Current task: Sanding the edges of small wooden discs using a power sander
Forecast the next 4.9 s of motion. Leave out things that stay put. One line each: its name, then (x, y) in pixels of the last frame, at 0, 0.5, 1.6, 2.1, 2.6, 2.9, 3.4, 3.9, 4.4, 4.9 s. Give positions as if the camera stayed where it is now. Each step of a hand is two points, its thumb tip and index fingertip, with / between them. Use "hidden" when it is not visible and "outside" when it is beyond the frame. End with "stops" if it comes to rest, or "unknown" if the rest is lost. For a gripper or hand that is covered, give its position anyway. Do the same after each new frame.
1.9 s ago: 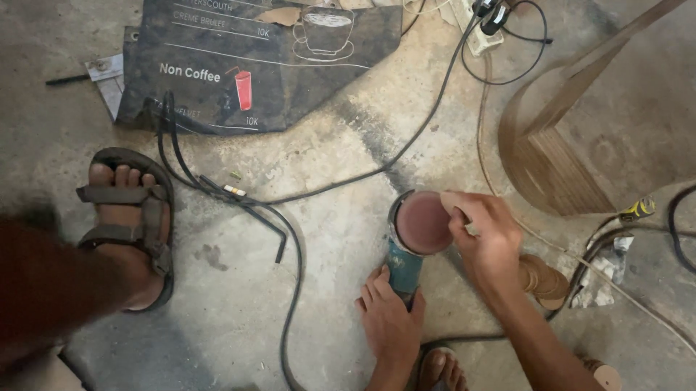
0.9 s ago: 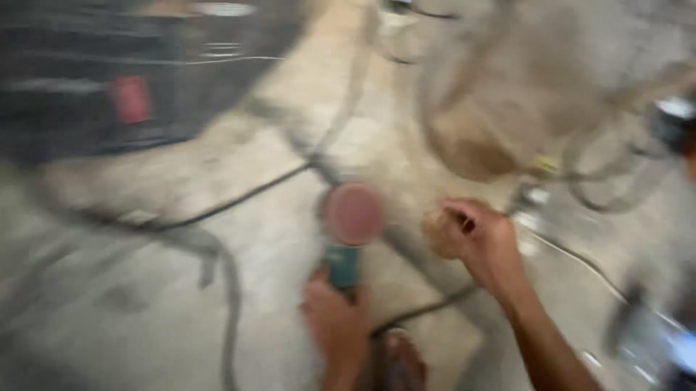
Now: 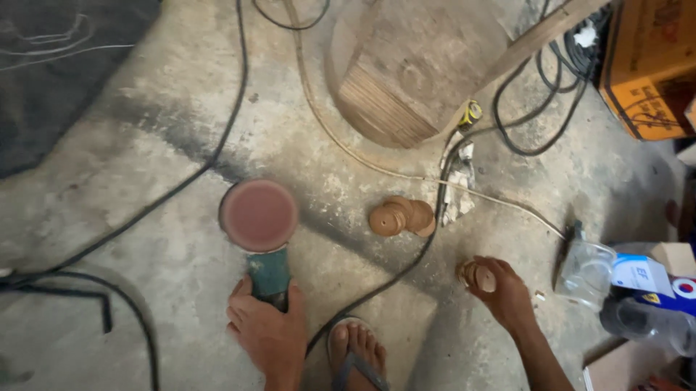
small wooden disc: (383, 220) (378, 221) (371, 262) (243, 216) (231, 217) (235, 217) (247, 208) (251, 214) (230, 196) (220, 225)
right hand: (468, 290)/(481, 256) (393, 249)/(380, 219) (380, 278)/(375, 251) (268, 233)/(258, 207) (259, 235)/(249, 217) (262, 235)/(253, 217) (271, 225)/(262, 208) (276, 230)/(267, 213) (257, 212)/(246, 189) (253, 241)/(239, 217)

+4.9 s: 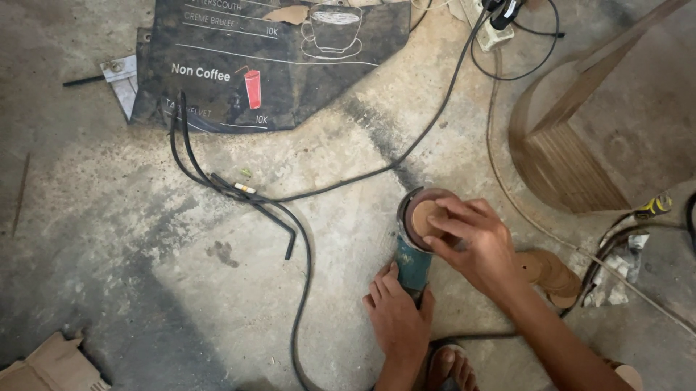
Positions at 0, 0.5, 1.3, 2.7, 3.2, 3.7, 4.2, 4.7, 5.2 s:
small wooden disc: (430, 218) (461, 219) (438, 227) (474, 274) (488, 254) (473, 268) (451, 215) (443, 213) (444, 212)
right hand: (431, 242)/(432, 218) (466, 241)/(462, 223) (440, 251)/(440, 230) (467, 288)/(474, 275) (477, 273)/(492, 254) (467, 284)/(473, 270) (451, 236)/(453, 218) (443, 234)/(442, 220) (442, 232)/(443, 219)

